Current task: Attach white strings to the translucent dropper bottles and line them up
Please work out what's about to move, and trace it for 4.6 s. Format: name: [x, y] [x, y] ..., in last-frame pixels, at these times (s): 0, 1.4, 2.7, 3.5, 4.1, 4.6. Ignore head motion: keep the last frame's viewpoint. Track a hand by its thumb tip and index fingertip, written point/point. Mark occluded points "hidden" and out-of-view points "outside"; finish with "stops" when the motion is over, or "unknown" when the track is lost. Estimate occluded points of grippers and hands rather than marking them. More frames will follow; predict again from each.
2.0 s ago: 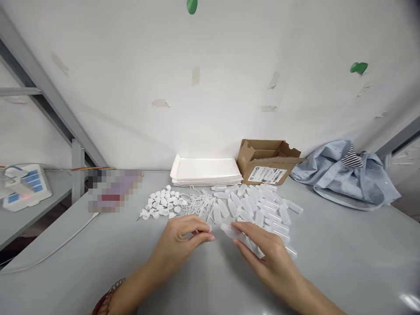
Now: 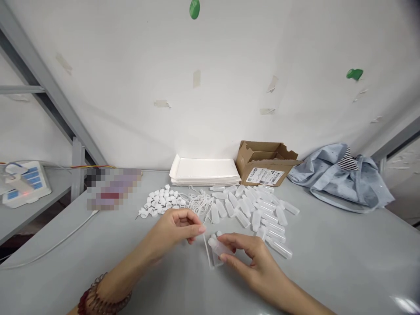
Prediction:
translucent dropper bottle: [219, 247] [227, 230] [223, 234] [167, 251] [115, 239] [117, 238]
white string with loop: [207, 247] [216, 228] [225, 235] [180, 250] [135, 232] [136, 230]
left hand: [205, 228]/[200, 232] [208, 230]/[215, 231] [216, 246]/[223, 222] [168, 267]/[172, 233] [116, 250]/[127, 222] [119, 250]/[128, 223]
right hand: [222, 256]/[215, 242] [229, 237]/[225, 223] [224, 242]/[230, 238] [226, 249]/[220, 235] [225, 242]/[220, 232] [227, 244]/[219, 238]

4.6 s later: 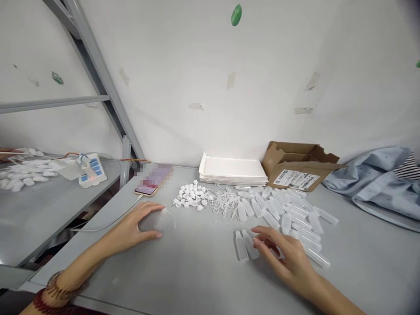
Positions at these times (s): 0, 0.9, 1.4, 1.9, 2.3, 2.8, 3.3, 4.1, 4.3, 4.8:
translucent dropper bottle: [241, 247] [238, 241] [249, 227] [244, 232] [243, 233] [249, 231] [242, 238] [175, 223] stops
white string with loop: hidden [223, 219] [237, 221] [226, 239] [230, 246] [241, 214] [259, 221] [187, 215] stops
left hand: [161, 231]/[165, 209] [222, 220]/[222, 224] [239, 218]/[239, 224] [245, 226]/[242, 223] [247, 232]/[243, 228] [245, 221]/[244, 216] [239, 243]/[247, 228] [174, 234]/[178, 212] stops
right hand: [260, 240]/[251, 234] [237, 244]/[236, 238] [251, 231]/[249, 225] [249, 237]/[243, 227] [248, 240]/[242, 230] [251, 224]/[241, 224] [247, 230]/[237, 229] [241, 236]/[240, 248] [242, 240]/[241, 253] [228, 250]/[221, 254]

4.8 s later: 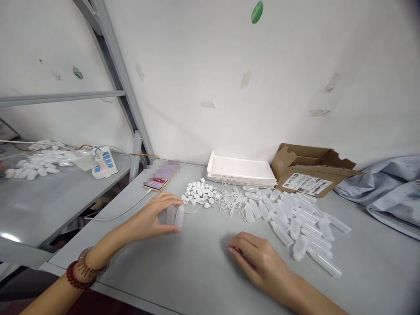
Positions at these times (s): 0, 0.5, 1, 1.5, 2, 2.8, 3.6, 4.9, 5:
translucent dropper bottle: [171, 215] [159, 218] [161, 218] [157, 219] [159, 223] [160, 218] [161, 214] stops
left hand: [178, 229]/[185, 207] [172, 229]/[178, 207] [171, 229]/[177, 205] [170, 228]/[176, 205] [158, 238]/[171, 205] [170, 227]/[178, 207] [169, 213]/[171, 204] [171, 223]/[171, 207] [170, 224]/[170, 207]
right hand: [235, 250]/[228, 253] [171, 231]/[177, 207] [167, 242]/[172, 206] [164, 238]/[169, 204] [170, 232]/[168, 208] [178, 230]/[171, 207] [174, 233]/[169, 208] [174, 231]/[173, 202] [174, 231]/[173, 202]

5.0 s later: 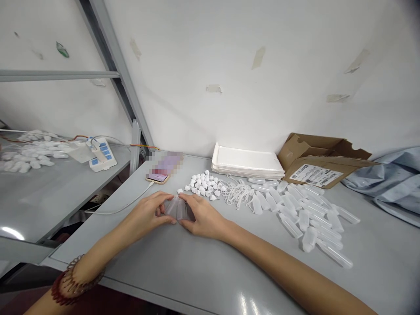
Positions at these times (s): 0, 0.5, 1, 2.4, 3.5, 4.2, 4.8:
translucent dropper bottle: hidden hidden [293, 210] [264, 218] [269, 220] [269, 226] [239, 229]
white string with loop: hidden hidden [242, 200] [268, 205] [275, 208] [260, 211] [248, 213]
left hand: [176, 217]/[175, 200] [168, 224]/[171, 197] [237, 201]/[238, 202] [267, 218]/[270, 214] [265, 220]/[271, 214] [264, 230]/[278, 214] [232, 238]/[248, 216]
right hand: [181, 223]/[179, 194] [180, 226]/[183, 191] [293, 204]/[289, 208] [271, 227]/[265, 218] [270, 226]/[268, 216] [264, 226]/[264, 219] [243, 215]/[239, 219]

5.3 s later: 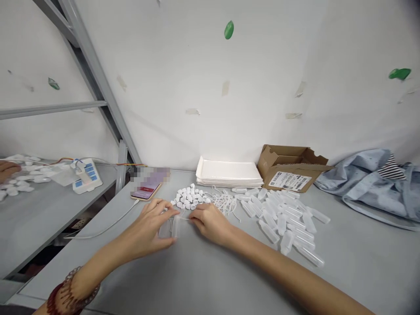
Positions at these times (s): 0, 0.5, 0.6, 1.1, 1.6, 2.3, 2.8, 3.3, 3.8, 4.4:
translucent dropper bottle: hidden hidden hidden hidden [253, 207] [249, 206] [250, 208] [246, 211] [246, 215] [242, 223]
white string with loop: hidden hidden hidden hidden [227, 210] [228, 215] [241, 223] [245, 224] [239, 222] [230, 226]
left hand: [173, 235]/[182, 216] [168, 238]/[178, 216] [170, 237]/[179, 211] [226, 210]/[229, 210] [226, 210]/[227, 216] [226, 209]/[220, 218] [235, 226]/[232, 233] [240, 228]/[247, 226] [236, 222]/[239, 229] [236, 220]/[236, 219]
right hand: [193, 218]/[190, 222] [197, 217]/[197, 220] [212, 209]/[209, 212] [260, 207]/[256, 209] [247, 214]/[249, 214] [250, 210]/[250, 217] [252, 211]/[248, 220] [249, 215]/[244, 224] [247, 216]/[243, 227] [241, 233]/[242, 232]

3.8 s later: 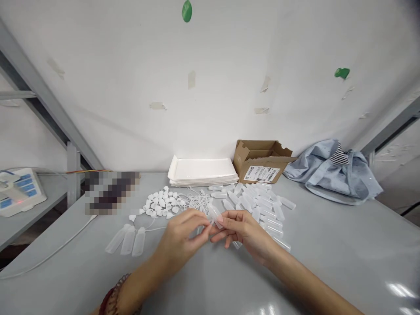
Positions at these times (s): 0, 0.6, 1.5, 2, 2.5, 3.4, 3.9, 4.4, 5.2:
translucent dropper bottle: [216, 216] [213, 225] [214, 227] [211, 224] [211, 225] hidden hidden [152, 240] [152, 240]
translucent dropper bottle: [236, 242] [236, 242] [236, 242] [236, 242] [236, 242] [236, 242] [226, 246] [223, 232] [218, 229]
white string with loop: [211, 224] [200, 230] [208, 207] [216, 194] [211, 203] [171, 226] hidden hidden hidden
white string with loop: hidden hidden hidden hidden hidden [194, 227] [194, 227] [201, 225] [211, 225]
left hand: [207, 225]/[210, 231] [206, 222]/[208, 221] [211, 235]/[210, 210] [211, 234]/[210, 208] [209, 235]/[210, 208] [139, 249]/[151, 247] [170, 234]/[171, 233] [202, 222]/[202, 229] [217, 229]/[214, 224]
right hand: [217, 217]/[215, 228] [211, 236]/[214, 234] [217, 225]/[211, 243] [216, 224]/[208, 239] [215, 223]/[204, 241] [215, 219]/[212, 222] [218, 233]/[221, 227] [220, 234]/[223, 235] [213, 237]/[211, 229]

